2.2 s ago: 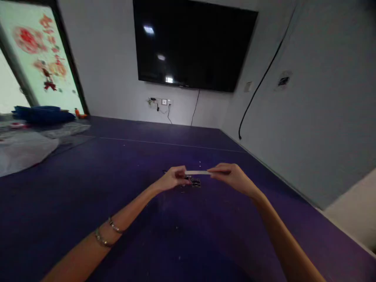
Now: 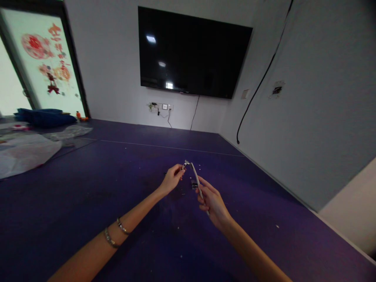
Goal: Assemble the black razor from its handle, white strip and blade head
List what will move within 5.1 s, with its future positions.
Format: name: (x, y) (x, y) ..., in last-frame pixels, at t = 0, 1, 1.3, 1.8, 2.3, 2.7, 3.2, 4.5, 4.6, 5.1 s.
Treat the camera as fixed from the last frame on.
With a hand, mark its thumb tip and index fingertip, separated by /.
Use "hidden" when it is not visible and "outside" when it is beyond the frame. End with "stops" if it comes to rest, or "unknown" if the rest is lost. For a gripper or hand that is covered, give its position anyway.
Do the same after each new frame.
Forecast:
long white strip: (199, 186) (200, 186) (198, 188) (198, 187) (196, 188) (197, 188) (195, 192) (203, 171) (201, 172) (199, 174)
left hand: (185, 171)/(186, 171) (188, 173)/(188, 173) (189, 174)/(187, 173) (191, 176)/(189, 175) (191, 177)/(189, 175) (191, 177)/(190, 175) (190, 176)/(190, 174) (185, 175)/(187, 171) stops
right hand: (200, 185)/(197, 176) (200, 187)/(198, 176) (198, 187)/(197, 177) (197, 186)/(197, 177) (196, 188)/(196, 178) (197, 188)/(197, 178) (196, 192)/(196, 182) (207, 176)/(204, 171) (205, 176)/(203, 172) (205, 177)/(202, 173)

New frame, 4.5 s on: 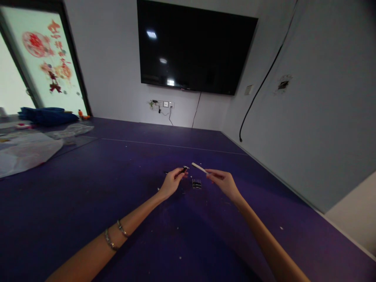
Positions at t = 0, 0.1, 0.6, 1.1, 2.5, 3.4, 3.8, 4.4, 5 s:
black and grey razor handle: (183, 171) (183, 171) (184, 171) (185, 172) (187, 182) (183, 176) (182, 176) (184, 175) (185, 174)
long white strip: (204, 170) (201, 171) (200, 173) (202, 173) (203, 171) (196, 185) (190, 195) (189, 195) (189, 191)
left hand: (185, 174)/(187, 170) (185, 174)/(188, 171) (186, 173)/(188, 172) (186, 173)/(189, 172) (191, 175)/(193, 176) (188, 172)/(187, 171) (188, 175)/(189, 174) (188, 177)/(189, 176) (189, 178)/(189, 177)
right hand: (208, 175)/(205, 170) (206, 175)/(203, 171) (206, 177)/(202, 173) (207, 177)/(203, 173) (207, 176)/(204, 172) (196, 175)/(192, 178) (190, 184)/(185, 190) stops

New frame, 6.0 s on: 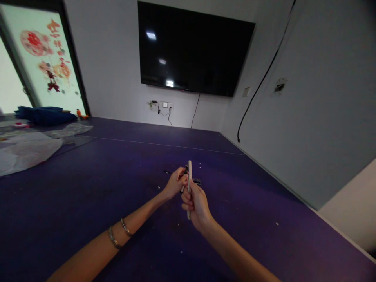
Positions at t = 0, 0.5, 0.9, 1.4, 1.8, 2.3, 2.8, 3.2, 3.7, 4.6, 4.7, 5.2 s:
black and grey razor handle: (185, 173) (185, 177) (185, 176) (184, 174) (183, 169) (184, 170) (183, 171) (184, 173) (185, 171) (185, 186) stops
long white strip: (190, 189) (192, 188) (190, 189) (189, 194) (204, 170) (195, 174) (198, 173) (201, 173) (201, 179) (192, 170) stops
left hand: (188, 177)/(189, 175) (189, 175)/(189, 174) (188, 175)/(188, 176) (188, 174)/(187, 175) (186, 170)/(188, 168) (183, 173)/(191, 168) (183, 171)/(190, 168) (185, 173)/(191, 171) (187, 174)/(190, 174) (189, 180)/(187, 182) stops
right hand: (189, 180)/(186, 188) (192, 181)/(187, 187) (191, 183)/(186, 189) (189, 185)/(186, 192) (205, 166)/(200, 167) (200, 178)/(198, 184) (204, 175)/(202, 182) (206, 177)/(202, 181) (206, 181)/(208, 190) (196, 172)/(192, 170) stops

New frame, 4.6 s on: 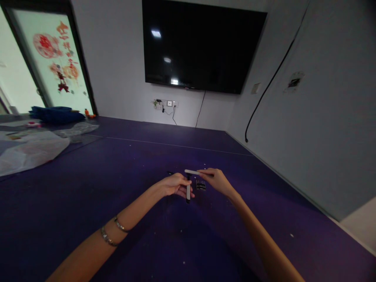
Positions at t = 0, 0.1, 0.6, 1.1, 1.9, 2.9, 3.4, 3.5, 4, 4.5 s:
black and grey razor handle: (189, 189) (189, 189) (188, 191) (188, 190) (188, 188) (185, 180) stops
long white strip: (197, 173) (197, 173) (199, 173) (202, 173) (209, 168) (195, 201) stops
left hand: (193, 183)/(191, 185) (194, 184)/(191, 186) (193, 187)/(191, 187) (194, 186)/(191, 186) (194, 183)/(192, 182) (191, 176)/(192, 174) (190, 177)/(191, 175) (190, 177)/(191, 175) stops
right hand: (201, 174)/(197, 172) (201, 174)/(197, 172) (202, 175)/(198, 172) (205, 175)/(201, 173) (211, 170)/(209, 168) (196, 190)/(198, 194) (194, 193)/(195, 195) (195, 190)/(197, 194) (205, 183)/(202, 184) (203, 185)/(200, 185)

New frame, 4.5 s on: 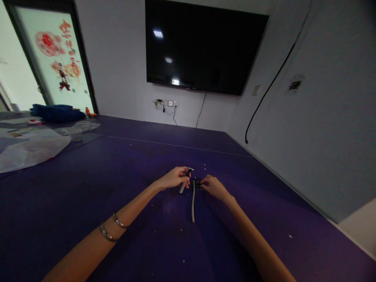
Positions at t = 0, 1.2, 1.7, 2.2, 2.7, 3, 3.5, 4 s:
razor blade head with green stripe: (199, 184) (199, 175) (198, 171) (196, 168) (195, 168) (194, 168) (194, 169) (195, 171)
left hand: (191, 180)/(192, 177) (192, 180)/(192, 178) (197, 185)/(194, 179) (199, 185)/(192, 183) (199, 186)/(192, 183) (199, 186)/(192, 183) (199, 185)/(194, 185) (200, 186)/(193, 190)
right hand: (203, 185)/(200, 185) (204, 177)/(200, 175) (203, 173)/(201, 170) (201, 170)/(199, 167) (200, 170)/(198, 168) (200, 170)/(197, 169) (199, 171)/(198, 169) (200, 174)/(200, 174)

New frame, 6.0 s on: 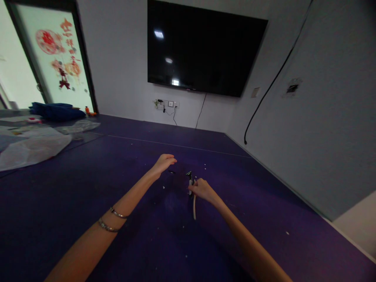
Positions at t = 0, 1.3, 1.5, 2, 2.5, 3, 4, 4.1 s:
black and grey razor handle: (190, 186) (191, 193) stops
black razor blade head: (172, 172) (172, 172) (172, 171) (173, 172) (195, 168) (206, 171) (206, 183) (206, 182)
left hand: (177, 160)/(177, 157) (168, 172)/(172, 167) (169, 173)/(173, 167) (169, 173)/(174, 168) (188, 169)/(191, 162) (198, 172)/(203, 165) (201, 190)/(202, 179) (200, 189)/(202, 179)
right hand: (191, 187)/(195, 195) (216, 169)/(216, 176) (215, 169)/(215, 176) (216, 170)/(216, 177) (209, 169)/(207, 169) (206, 171)/(204, 172) (206, 180)/(204, 181) (205, 181)/(203, 182)

